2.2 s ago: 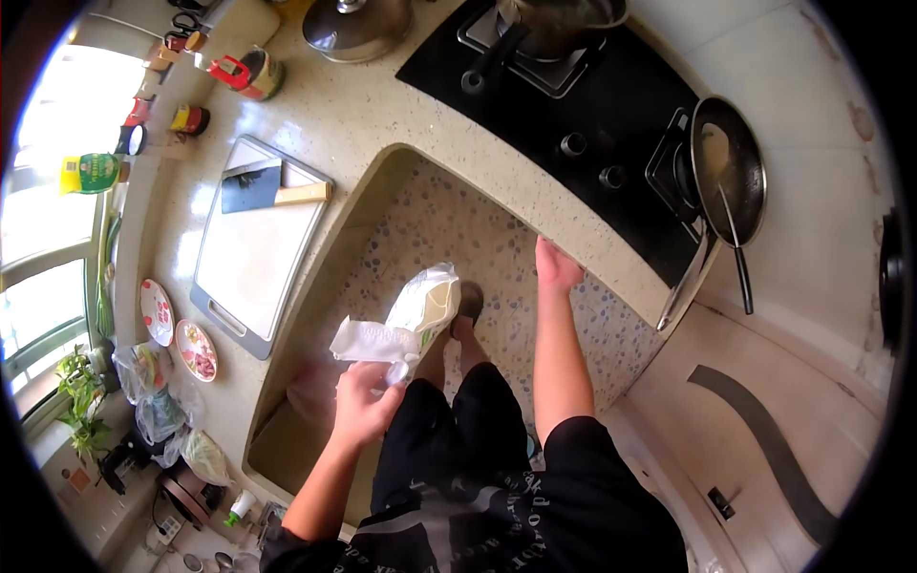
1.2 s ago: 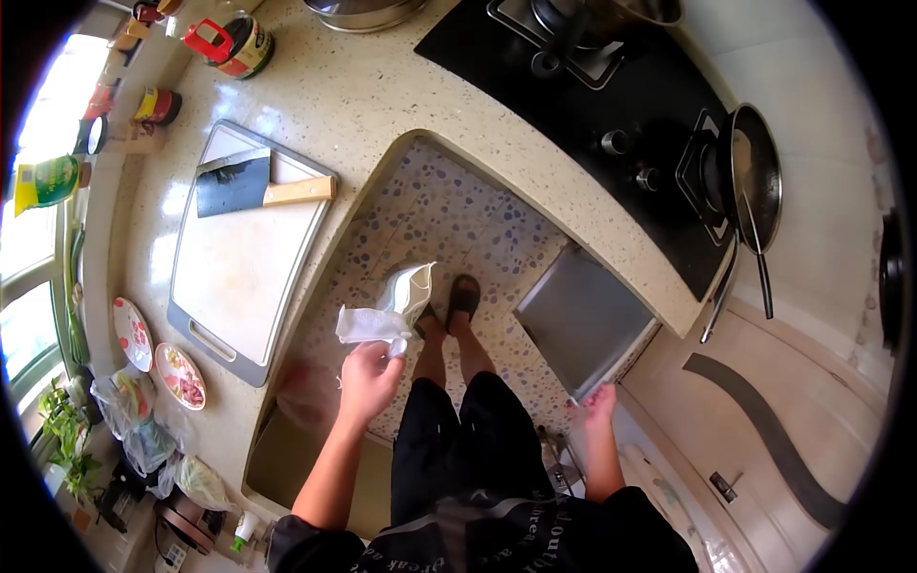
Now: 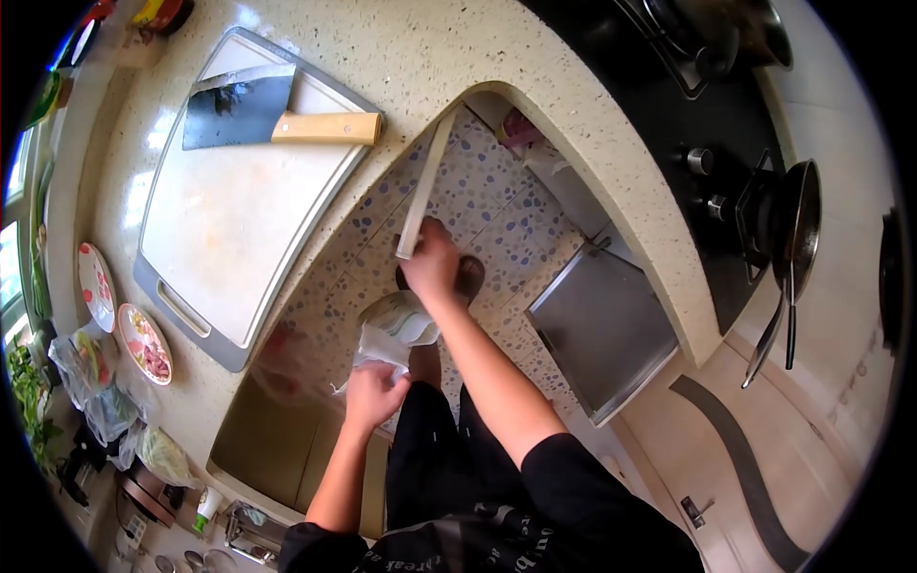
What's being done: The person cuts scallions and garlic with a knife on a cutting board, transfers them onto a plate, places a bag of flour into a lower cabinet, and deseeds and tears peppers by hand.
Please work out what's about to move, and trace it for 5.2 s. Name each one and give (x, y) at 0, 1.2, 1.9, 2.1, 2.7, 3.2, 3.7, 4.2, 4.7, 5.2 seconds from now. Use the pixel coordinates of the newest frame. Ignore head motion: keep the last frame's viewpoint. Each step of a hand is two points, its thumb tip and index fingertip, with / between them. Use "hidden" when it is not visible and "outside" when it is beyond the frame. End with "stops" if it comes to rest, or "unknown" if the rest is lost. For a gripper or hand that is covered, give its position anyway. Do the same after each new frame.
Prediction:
white flour bag: (393, 327) (476, 232) (478, 174) (500, 122) hidden hidden hidden hidden hidden hidden
cabinet door with grey metal back: (602, 332) (602, 332) (602, 332) (602, 332) (602, 332) (602, 332) (602, 332) (625, 348) (610, 254) (594, 233)
olive cabinet door with pale edge: (426, 183) (433, 184) (439, 183) (446, 179) (441, 189) (443, 184) (548, 196) hidden hidden hidden
left hand: (406, 378)/(390, 383) (510, 284)/(492, 259) (432, 233)/(411, 189) (441, 221)/(420, 190) (436, 221)/(419, 187) (441, 224)/(425, 192) (592, 241)/(549, 182) (595, 206)/(590, 193) (492, 287)/(479, 242) (381, 364)/(352, 328)
right hand: (405, 239)/(418, 226) (489, 255)/(482, 256) (496, 180)/(489, 183) (503, 143)/(497, 145) (502, 90)/(501, 86) (507, 136)/(508, 126) (545, 409)/(544, 401) (593, 418)/(587, 413) (578, 275)/(596, 269) (567, 225)/(608, 207)

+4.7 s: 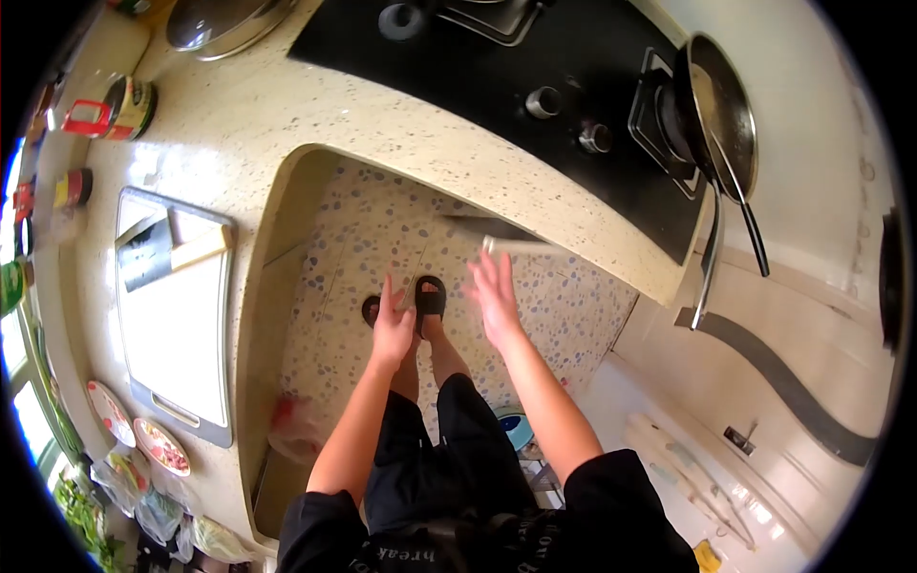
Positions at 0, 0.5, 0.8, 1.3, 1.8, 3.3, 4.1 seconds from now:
cabinet door with grey metal back: (504, 236) (500, 217) (500, 217) hidden hidden hidden hidden
plastic bag of green peppers: (160, 516) (160, 516) (160, 516) (160, 516) (160, 516) (160, 516) (161, 546)
left hand: (409, 309)/(383, 274) (339, 407)/(308, 384) (326, 456)/(294, 443) (352, 490)/(323, 484) (354, 549)/(339, 541) outside/(248, 566) outside/(219, 564)
right hand: (479, 270)/(507, 254) (463, 223)/(501, 187) (457, 209)/(491, 179) (466, 207)/(491, 180) (392, 386)/(385, 366) (183, 546)/(174, 542) (147, 560)/(146, 556)

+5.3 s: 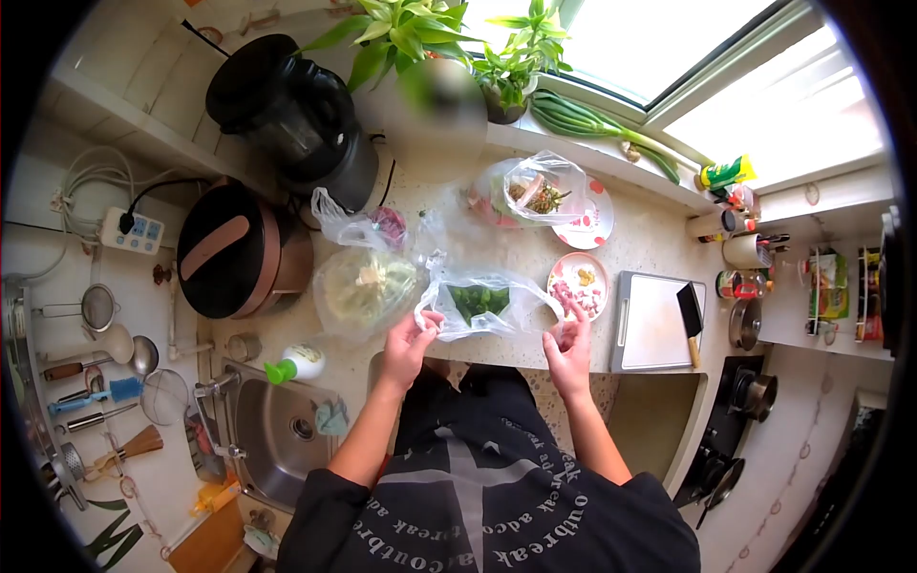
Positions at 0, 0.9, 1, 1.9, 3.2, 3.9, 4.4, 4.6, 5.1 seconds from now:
bunch of green peppers: hidden hidden hidden hidden (440, 342) (435, 334) (482, 337) (480, 339) (467, 335)
left hand: (434, 327)/(437, 325) (443, 330)/(419, 284) (445, 329)/(422, 282) (443, 331)/(428, 286) (442, 320)/(447, 316) (445, 328)/(455, 321) (464, 321)/(474, 307) (466, 323)/(483, 314) (459, 323)/(474, 319)
right hand: (552, 335)/(567, 307) (522, 308)/(524, 276) (521, 309)/(525, 283) (472, 290)/(470, 286) (505, 303)/(501, 299) (513, 305)/(512, 298) (514, 342)/(509, 332) (509, 342)/(502, 334) (507, 302)/(507, 297)

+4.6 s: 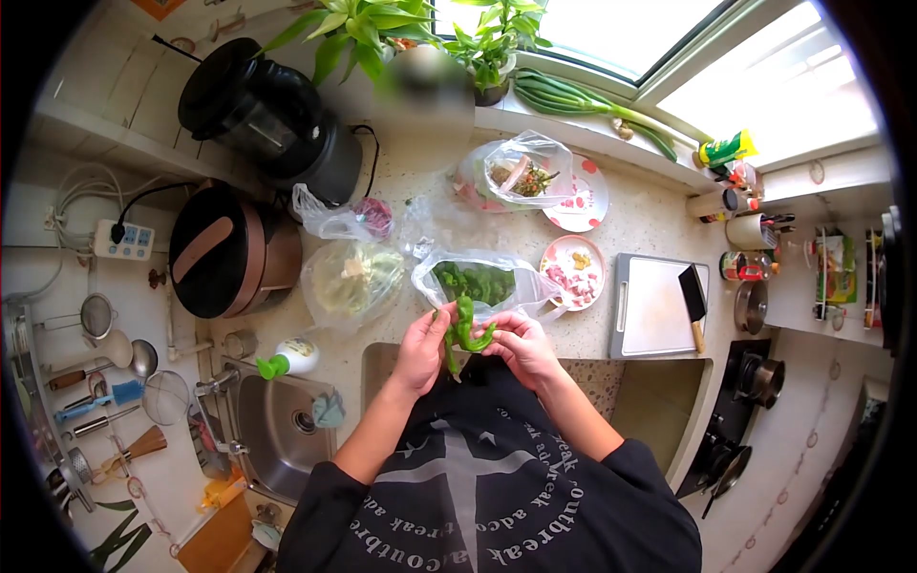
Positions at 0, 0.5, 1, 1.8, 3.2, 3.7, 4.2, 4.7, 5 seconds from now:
plastic bag of green peppers: (477, 282) (473, 282) (473, 289) (488, 284) (488, 284) (477, 289) (470, 288) (451, 282) (419, 235)
bunch of green peppers: (461, 329) (445, 326) (432, 326) (464, 307) (444, 312) (375, 306) (382, 320) (381, 328) (351, 355)
left hand: (445, 313)/(464, 304) (436, 315)/(453, 310) (422, 315)/(442, 311) (439, 298)/(452, 282) (458, 314)/(450, 281) (378, 303)/(377, 274) (396, 314)/(396, 300) (398, 322)/(399, 310) (363, 344)/(363, 332)
right hand: (493, 332)/(485, 324) (494, 290)/(494, 284) (485, 294)/(481, 279) (506, 315)/(499, 299) (456, 348)/(449, 336) (508, 308)/(515, 302) (502, 317)/(520, 267) (439, 286)/(446, 278) (424, 206)/(431, 206)

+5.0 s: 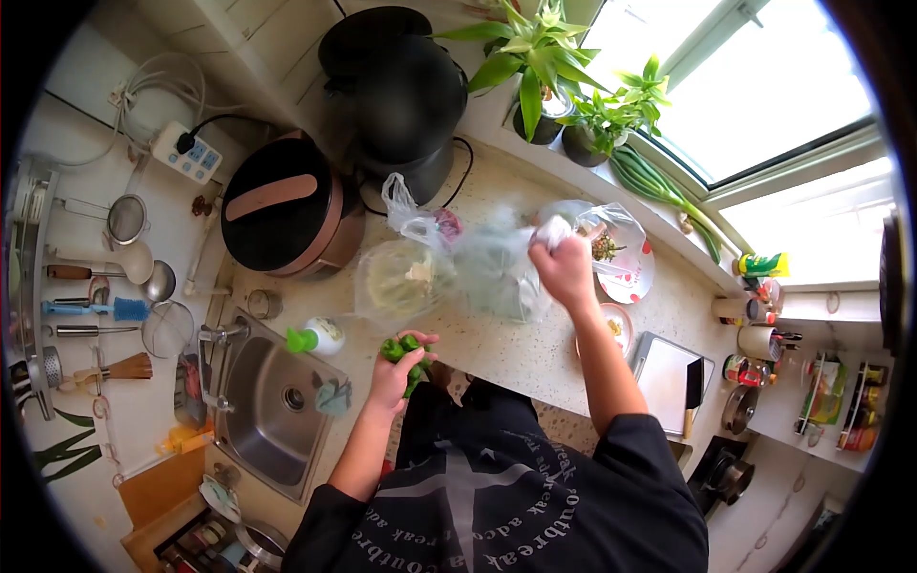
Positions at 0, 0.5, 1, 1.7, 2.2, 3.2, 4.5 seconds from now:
plastic bag of green peppers: (502, 265) (494, 187) stops
bunch of green peppers: (405, 357) (395, 358) (410, 357) (476, 363) (537, 370) (600, 366) (587, 339)
empty clear plastic bag: (504, 260) (504, 260) (518, 308) (542, 324) stops
left hand: (422, 350)/(424, 338) (410, 355)/(411, 342) (425, 355)/(430, 345) (490, 370)/(499, 349) (538, 377)/(547, 352) (606, 379)/(602, 364) (586, 347)/(583, 334)
right hand: (535, 244)/(539, 246) (507, 218)/(530, 184) (502, 343)/(504, 341) (498, 375)/(505, 360) (553, 380)/(554, 360) (611, 372)/(604, 365) (605, 347)/(609, 345)

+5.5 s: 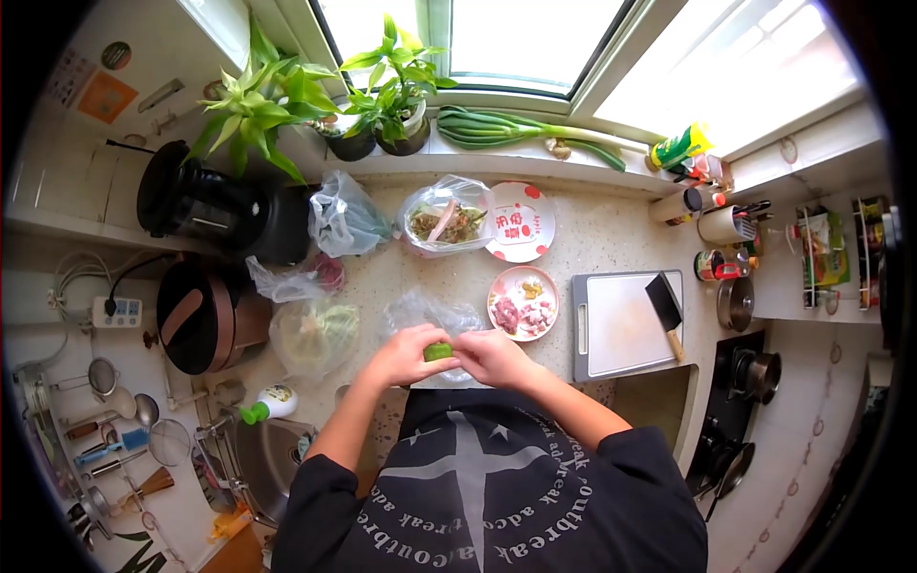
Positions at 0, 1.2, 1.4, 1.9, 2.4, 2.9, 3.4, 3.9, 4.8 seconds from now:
bunch of green peppers: (438, 351) (401, 342) (404, 336) (443, 320) (486, 329) (467, 333) (439, 295) (410, 272) (496, 318)
pepper stem with seed core: hidden (466, 278) (464, 214) hidden hidden hidden hidden hidden hidden
left hand: (457, 362)/(447, 347) (417, 351)/(400, 336) (422, 346)/(406, 333) (462, 332)/(447, 310) (503, 342)/(491, 319) (483, 345)/(471, 322) (455, 304)/(436, 284) (433, 272)/(413, 264) (503, 329)/(495, 300)
right hand: (457, 358)/(462, 354) (483, 287)/(487, 287) (467, 231)/(473, 231) (463, 342)/(463, 328) (500, 341)/(498, 334) (486, 327)/(482, 322) (457, 284)/(453, 281) (449, 252)/(451, 235) (596, 340)/(597, 341)

